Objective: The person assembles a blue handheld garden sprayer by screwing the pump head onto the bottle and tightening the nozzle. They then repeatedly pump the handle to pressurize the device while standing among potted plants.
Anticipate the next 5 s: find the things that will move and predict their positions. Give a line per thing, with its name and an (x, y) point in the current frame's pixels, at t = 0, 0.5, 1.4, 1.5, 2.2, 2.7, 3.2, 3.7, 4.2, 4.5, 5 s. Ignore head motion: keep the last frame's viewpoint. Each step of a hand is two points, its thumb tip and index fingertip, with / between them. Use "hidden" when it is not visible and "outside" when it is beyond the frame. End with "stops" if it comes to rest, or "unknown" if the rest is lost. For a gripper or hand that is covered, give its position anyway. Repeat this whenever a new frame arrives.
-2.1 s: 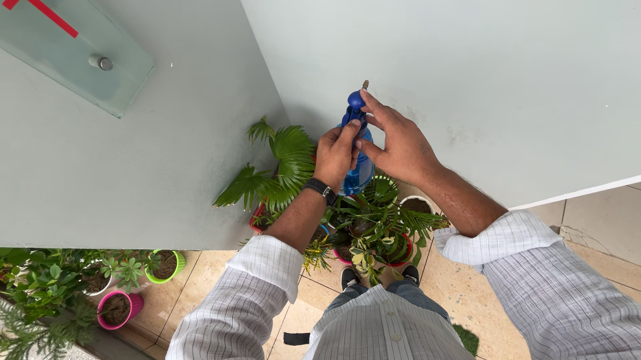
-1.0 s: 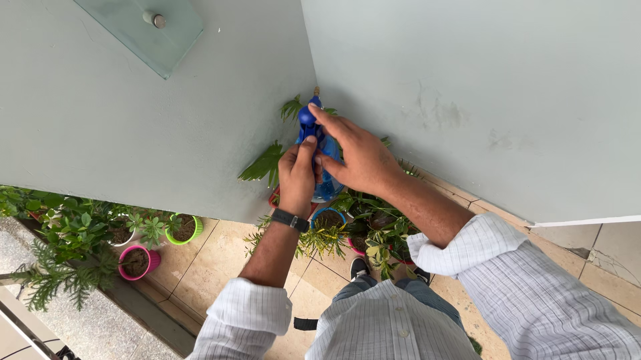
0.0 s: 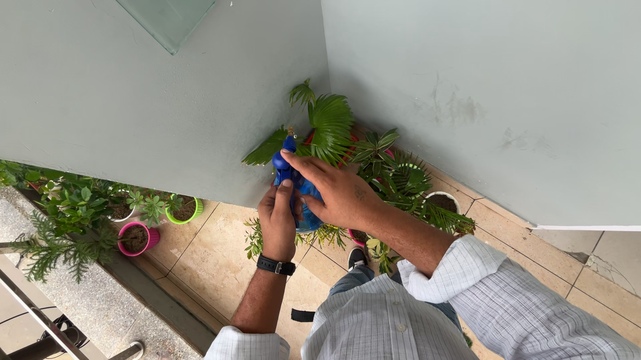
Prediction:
blue handheld garden sprayer: (296, 188) (295, 204) (299, 224) (300, 225) (354, 219) (438, 218) (482, 217) (496, 223) (510, 220) (523, 216) (530, 214)
left hand: (285, 183)/(297, 195) (283, 200)/(294, 212) (286, 220)/(298, 232) (288, 221)/(300, 234) (342, 213)/(349, 228) (423, 210)/(426, 225) (471, 205)/(470, 221) (487, 210)/(483, 226) (504, 205)/(498, 222) (517, 200)/(510, 218) (526, 200)/(518, 218)
right hand: (304, 201)/(289, 147) (299, 217)/(282, 168) (306, 235)/(284, 189) (307, 237)/(285, 191) (363, 233)/(354, 184) (450, 234)/(457, 183) (493, 230)/(508, 180) (507, 234)/(529, 187) (520, 231)/(545, 182) (531, 227)/(561, 179) (536, 223)/(568, 176)

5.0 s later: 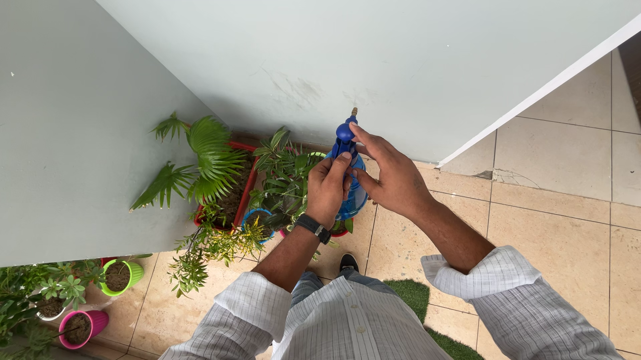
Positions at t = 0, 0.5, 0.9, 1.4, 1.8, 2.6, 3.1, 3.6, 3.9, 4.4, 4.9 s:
blue handheld garden sprayer: (350, 166) (350, 172) (348, 177) (347, 189) (343, 194) (334, 204) (332, 209) (325, 213) (317, 214) (291, 222) (249, 233)
left hand: (345, 154)/(351, 172) (344, 160)/(349, 177) (341, 164)/(348, 180) (344, 178)/(348, 196) (340, 184)/(344, 202) (329, 196)/(336, 212) (323, 201)/(330, 216) (317, 206)/(325, 220) (308, 208)/(317, 222) (284, 216)/(294, 229) (244, 227)/(255, 241)
right hand: (355, 171)/(352, 124) (355, 178)/(353, 131) (355, 178)/(350, 135) (348, 169)/(350, 149) (345, 175)/(345, 155) (333, 188)/(332, 167) (328, 193)/(326, 172) (320, 198)/(318, 177) (310, 200)/(308, 179) (282, 209)/(278, 187) (238, 221)/(237, 199)

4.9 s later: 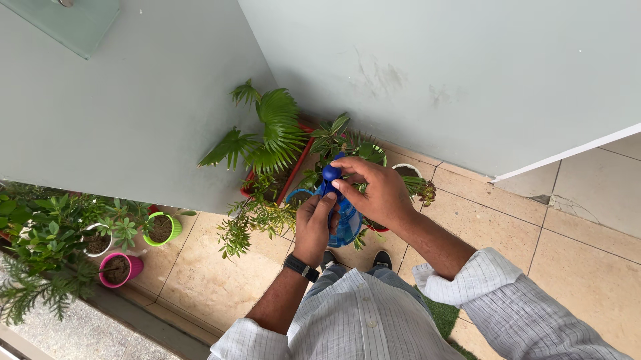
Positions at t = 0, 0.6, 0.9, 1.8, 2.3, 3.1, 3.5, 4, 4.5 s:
blue handheld garden sprayer: (338, 201) (327, 208) (318, 205) (275, 196) (257, 209) (247, 216) (248, 218) (243, 221) (247, 215)
left hand: (330, 195)/(336, 210) (323, 199)/(328, 215) (314, 198)/(318, 213) (268, 193)/(276, 207) (248, 208)/(255, 221) (237, 216)/(248, 227) (239, 217)/(249, 228) (234, 219)/(246, 231) (238, 215)/(248, 226)
right hand: (335, 186)/(336, 165) (327, 193)/(329, 172) (316, 190)/(318, 169) (267, 184)/(265, 161) (249, 199)/(243, 178) (238, 210)/(227, 184) (239, 209)/(230, 185) (235, 212)/(223, 187) (240, 208)/(229, 183)

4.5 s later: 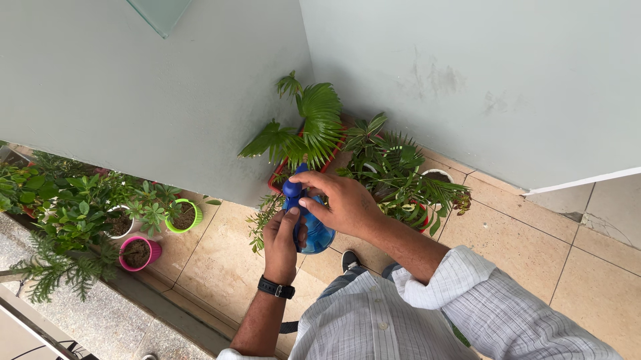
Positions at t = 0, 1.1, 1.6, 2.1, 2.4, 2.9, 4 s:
blue handheld garden sprayer: (304, 212) (329, 198) (330, 194) (349, 181) (367, 177) (387, 175) (472, 184)
left hand: (293, 210)/(301, 222) (321, 192)/(327, 205) (323, 190)/(329, 203) (345, 174)/(352, 189) (370, 170)/(374, 185) (394, 167)/(396, 183) (472, 176)/(472, 190)
right hand: (302, 204)/(293, 179) (332, 189)/(328, 160) (333, 185)/(329, 157) (356, 174)/(356, 138) (381, 169)/(382, 135) (402, 164)/(406, 131) (484, 174)/(490, 141)

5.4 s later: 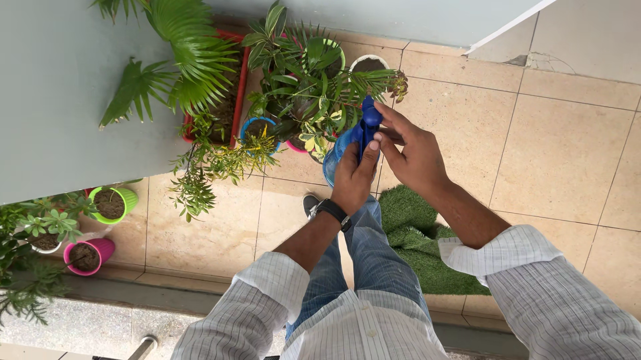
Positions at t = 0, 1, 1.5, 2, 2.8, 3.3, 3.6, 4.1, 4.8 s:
blue handheld garden sprayer: (357, 145) (367, 132) (377, 133) (361, 131) (332, 125) (331, 109) (318, 103) (275, 110) (225, 138)
left hand: (373, 143)/(371, 157) (389, 127)/(384, 136) (397, 128)/(395, 140) (380, 127)/(380, 138) (351, 120)/(353, 130) (351, 104)/(353, 116) (339, 96)/(341, 110) (294, 101)/(301, 114) (242, 130)/(255, 139)
right hand: (378, 138)/(378, 102) (388, 104)/(381, 88) (395, 106)/(389, 91) (375, 105)/(367, 89) (341, 98)/(331, 82) (343, 79)/(334, 63) (331, 72)/(322, 55) (282, 79)/(272, 63) (216, 112)/(206, 101)

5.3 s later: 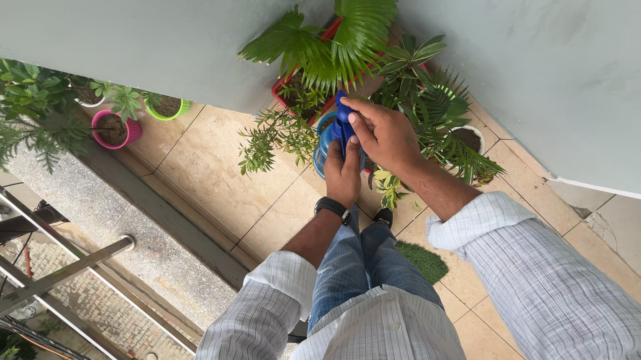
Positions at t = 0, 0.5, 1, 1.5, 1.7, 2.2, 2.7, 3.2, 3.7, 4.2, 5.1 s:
blue handheld garden sprayer: (339, 137) (324, 122) (316, 100) (313, 86) (312, 80) (324, 84) (353, 123) (381, 153) (413, 178) (454, 192) (508, 225)
left hand: (352, 138)/(355, 149) (335, 126)/(339, 137) (325, 102)/(330, 116) (321, 86)/(324, 104) (322, 81)/(325, 100) (333, 86)/(335, 103) (363, 125)/(362, 138) (394, 159)/(388, 166) (431, 185)/(418, 192) (472, 205)/(452, 206) (519, 237)/(497, 237)
right hand: (353, 120)/(345, 102) (329, 102)/(320, 84) (321, 78)/(313, 57) (321, 61)/(312, 39) (320, 53)/(311, 28) (335, 60)/(328, 36) (370, 105)/(366, 82) (404, 141)/(404, 119) (448, 171)/(449, 150) (496, 193)/(499, 173) (548, 231)/(560, 210)

